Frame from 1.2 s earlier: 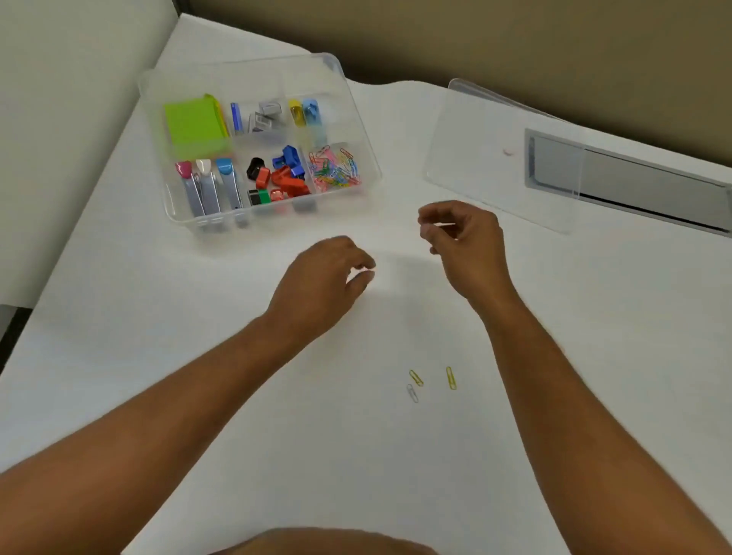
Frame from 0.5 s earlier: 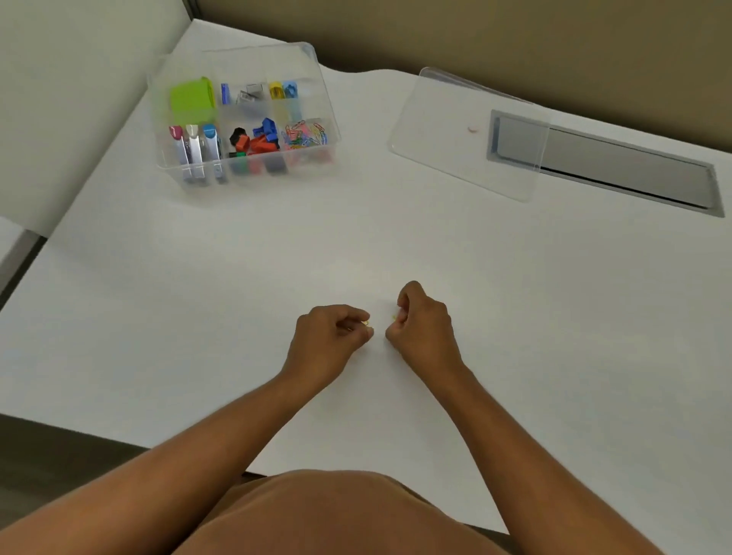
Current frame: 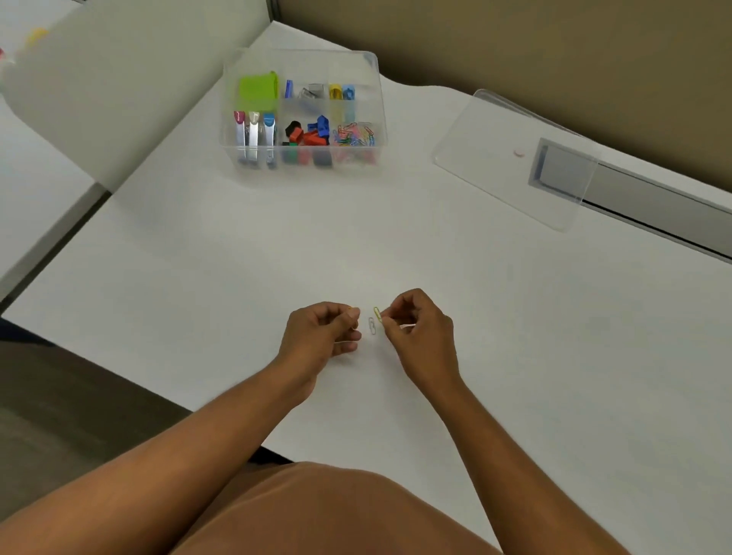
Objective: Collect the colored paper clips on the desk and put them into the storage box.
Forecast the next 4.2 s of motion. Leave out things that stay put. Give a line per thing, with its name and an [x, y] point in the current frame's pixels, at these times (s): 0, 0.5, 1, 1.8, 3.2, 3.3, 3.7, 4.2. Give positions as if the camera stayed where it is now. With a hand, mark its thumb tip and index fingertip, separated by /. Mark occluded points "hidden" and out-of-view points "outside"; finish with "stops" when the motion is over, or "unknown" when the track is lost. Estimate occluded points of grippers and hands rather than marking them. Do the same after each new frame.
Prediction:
yellow paper clip: [368, 316] [353, 315] [354, 313] [362, 255] [319, 105] [317, 104] [315, 112] hidden
white paper clip: [372, 325] hidden hidden [369, 278] hidden hidden hidden hidden
left hand: [356, 311]/[356, 318] [356, 324]/[355, 317] [356, 318]/[359, 314] [364, 261]/[373, 265] [324, 111]/[329, 115] [322, 112]/[325, 111] [316, 116]/[321, 117] [317, 158]/[323, 135]
right hand: [386, 318]/[396, 314] [382, 309]/[379, 290] [387, 318]/[373, 294] [371, 262]/[382, 255] [347, 107]/[344, 96] [354, 108]/[349, 94] [328, 123]/[324, 114] [415, 142]/[415, 132]

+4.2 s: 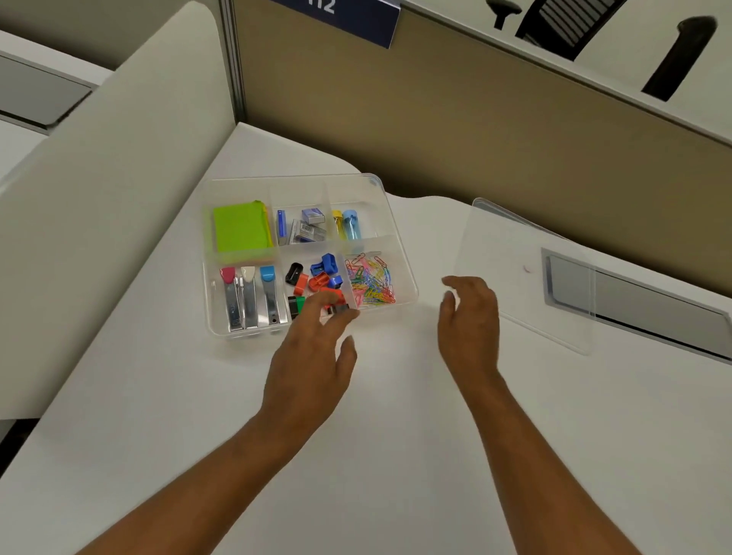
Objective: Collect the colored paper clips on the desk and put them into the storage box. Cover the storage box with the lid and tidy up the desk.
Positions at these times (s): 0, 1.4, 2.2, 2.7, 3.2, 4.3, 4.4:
clear plastic lid: [526, 276] [489, 352] [333, 234] [307, 248] [311, 259] [317, 279] [317, 279]
clear compartment storage box: [309, 257] [309, 257] [309, 257] [309, 257] [309, 257] [312, 279] [312, 279]
left hand: [351, 338]/[354, 306] [478, 425]/[454, 404] [220, 275]/[190, 244] [209, 259]/[185, 242] [208, 276]/[189, 253] [230, 164]/[233, 186] [230, 164]/[235, 187]
right hand: [453, 294]/[448, 279] [703, 465]/[704, 423] [444, 269]/[478, 235] [376, 247]/[397, 230] [384, 269]/[408, 240] [367, 176]/[368, 202] [368, 174]/[369, 204]

